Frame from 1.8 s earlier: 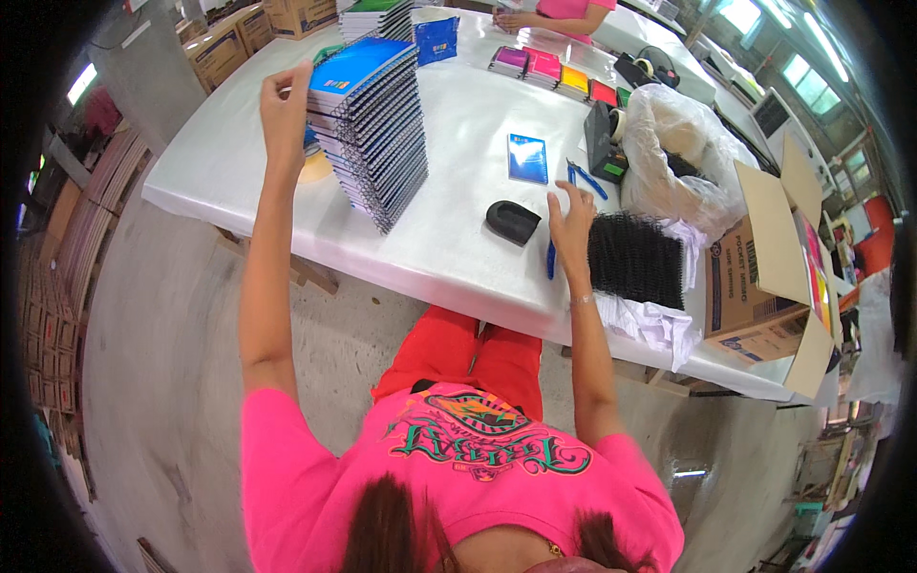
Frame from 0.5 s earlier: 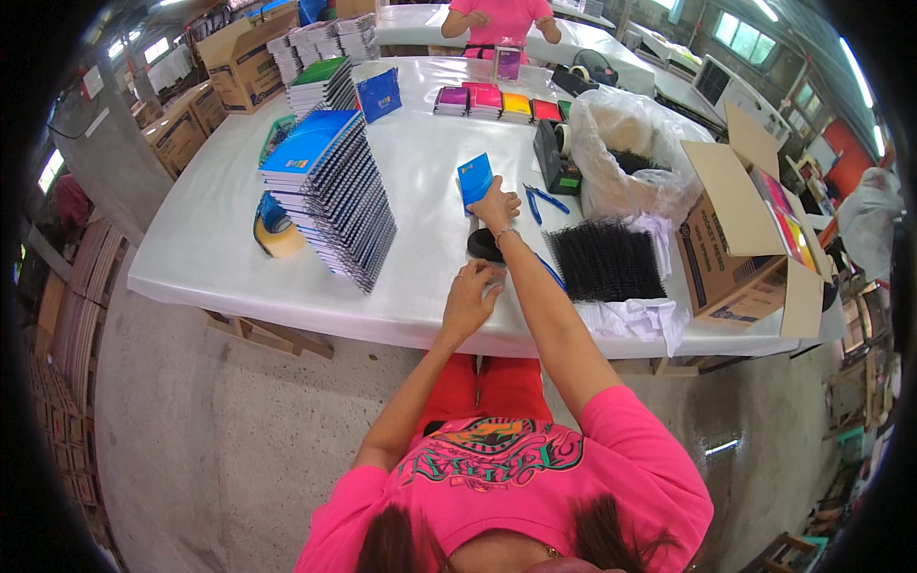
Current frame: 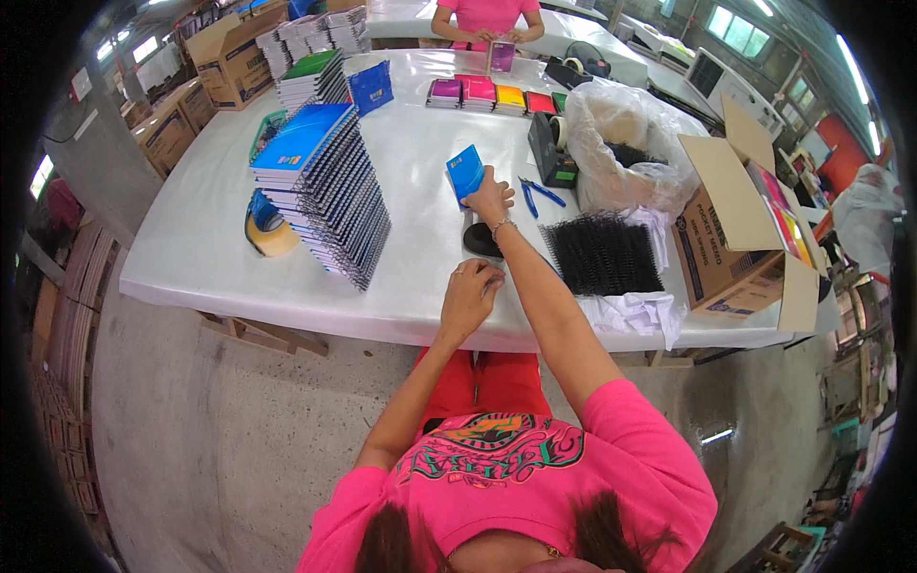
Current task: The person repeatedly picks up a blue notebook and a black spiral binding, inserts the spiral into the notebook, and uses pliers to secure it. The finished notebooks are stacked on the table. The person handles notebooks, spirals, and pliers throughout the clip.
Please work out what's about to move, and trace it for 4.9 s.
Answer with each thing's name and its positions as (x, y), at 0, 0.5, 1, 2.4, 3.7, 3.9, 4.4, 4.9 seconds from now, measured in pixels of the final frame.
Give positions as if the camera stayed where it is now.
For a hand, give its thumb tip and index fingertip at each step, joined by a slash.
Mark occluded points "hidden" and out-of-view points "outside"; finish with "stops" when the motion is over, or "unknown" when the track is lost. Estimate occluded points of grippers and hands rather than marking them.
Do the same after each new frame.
blue pocket notebook: (464, 175) (463, 230) (468, 271) stops
left hand: (500, 282)/(502, 274) (451, 259)/(432, 233) (458, 269)/(463, 246) (494, 279)/(480, 262) (498, 281)/(474, 262) stops
right hand: (468, 200)/(487, 168) (484, 256)/(495, 195) (485, 286)/(494, 254) (644, 263)/(648, 262) (527, 272)/(534, 267) (523, 273)/(527, 269) (518, 273)/(520, 271) (513, 271)/(514, 267)

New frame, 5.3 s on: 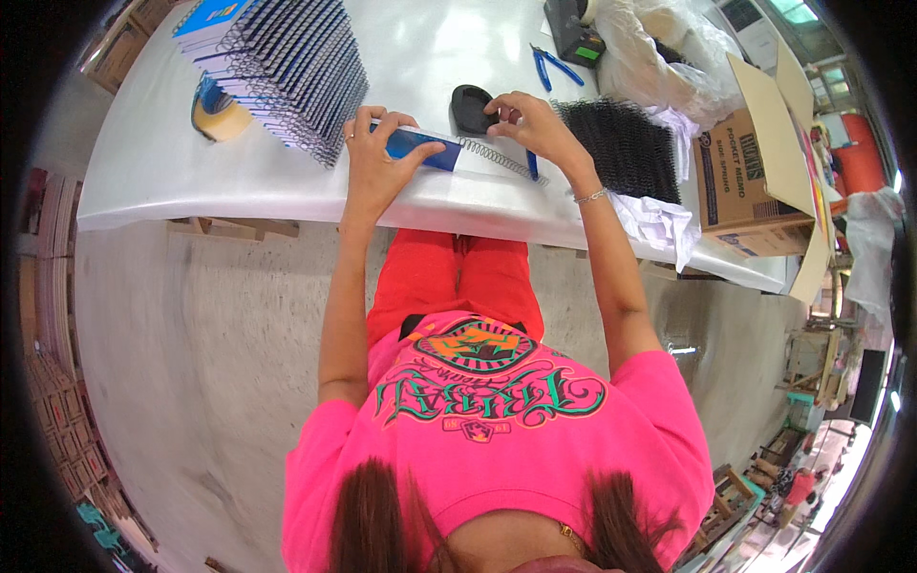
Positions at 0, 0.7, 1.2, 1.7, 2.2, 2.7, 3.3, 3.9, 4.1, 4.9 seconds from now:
blue pocket notebook: (417, 146) (426, 152) (425, 153) (424, 153) (419, 153) (418, 154) (418, 153) (447, 142) (450, 142) (459, 138)
black spiral coil: (497, 158) (512, 173) (510, 186) (501, 188) (487, 180) (478, 177) (454, 163) (456, 122) stops
black rounded rubber pad: (474, 110) (503, 123) (479, 146) (463, 139) (457, 135) (449, 140) (429, 130) (457, 106) stops
blue-handled pliers: (532, 162) (532, 162) (532, 162) (532, 162) (532, 162) (532, 162) (532, 162) (532, 140) (537, 136) (433, 190)
left hand: (440, 151)/(411, 126) (449, 158)/(397, 120) (452, 165)/(402, 123) (452, 170)/(396, 115) (455, 174)/(396, 114) (458, 177)/(398, 111) (455, 172)/(400, 106) (422, 142)/(407, 128) (417, 139)/(411, 132) (415, 150)/(419, 130)
right hand: (491, 134)/(489, 112) (539, 131)/(501, 124) (491, 158)/(488, 151) (476, 159)/(478, 147) (479, 171)/(478, 156) (467, 147)/(474, 142) (445, 150)/(458, 136) (513, 153)/(542, 126) (519, 154)/(552, 126) (437, 213)/(445, 157)

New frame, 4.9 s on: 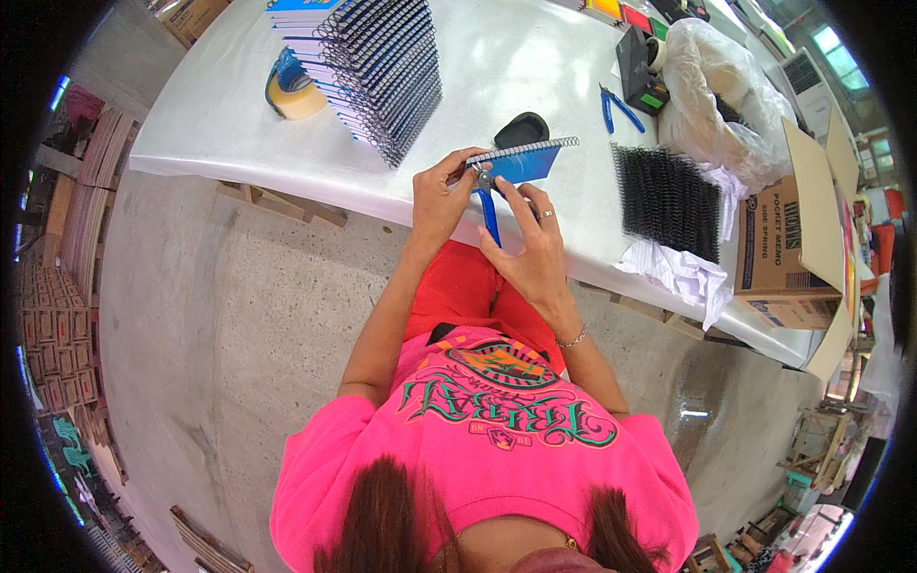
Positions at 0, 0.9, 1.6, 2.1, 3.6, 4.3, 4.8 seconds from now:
blue pocket notebook: (519, 165) (479, 176) outside outside outside outside outside
black spiral coil: (523, 149) (480, 153) outside outside hidden outside outside
blue-handled pliers: (489, 209) (571, 188) (583, 168) (586, 170) (582, 166) (585, 169) (595, 174)
left hand: (476, 168)/(482, 150) (454, 175)/(449, 158) unknown
right hand: (486, 232)/(503, 181) (559, 199)/(565, 168) (579, 180)/(589, 156) (577, 182)/(589, 157) (570, 178)/(584, 154) (576, 179)/(590, 154) (500, 101)/(493, 80)

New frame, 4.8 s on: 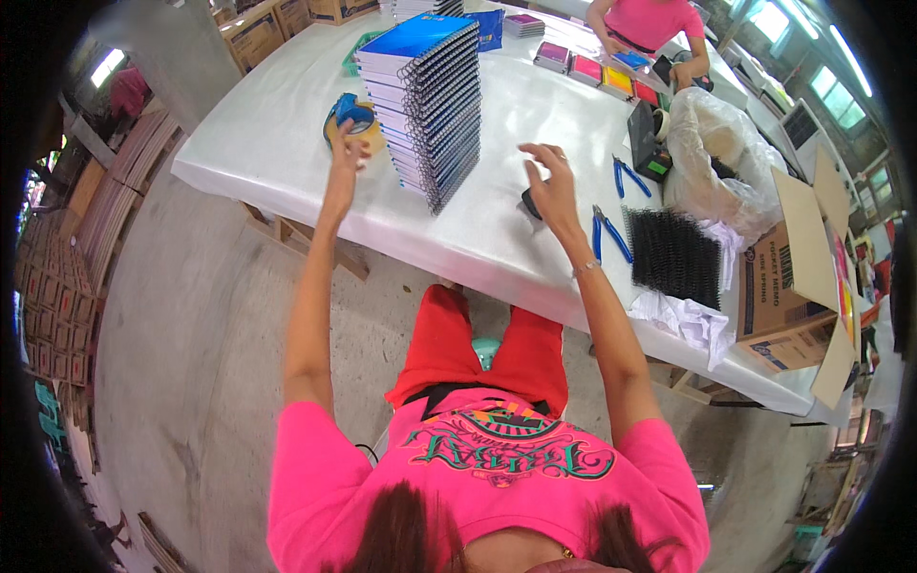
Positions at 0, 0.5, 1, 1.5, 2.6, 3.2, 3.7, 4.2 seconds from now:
blue pocket notebook: (418, 36) (428, 33) (422, 37) (455, 43) (526, 40) stops
black spiral coil: (443, 46) (453, 44) (449, 46) (468, 56) (541, 54) (541, 54) (545, 55) (548, 56)
blue-handled pliers: (606, 233) (606, 233) (606, 233) (606, 233) (618, 216) (605, 118) (574, 92) (566, 89)
tall stack of blue spiral notebooks: (424, 112) (432, 108) (428, 112) (464, 119) (571, 121) stops
left hand: (362, 141)/(352, 120) (416, 193)/(401, 170) (417, 192)/(403, 181) (434, 194)/(429, 179) (470, 169)/(467, 145) (500, 62)/(488, 47) (507, 66)/(504, 54) (511, 66)/(507, 53)
right hand: (529, 165)/(524, 146) (475, 167)/(470, 139) (476, 170)/(472, 151) (504, 190)/(510, 159) (607, 231)/(620, 217) (589, 124)/(596, 106) (558, 108)/(581, 74) (553, 106)/(575, 76)

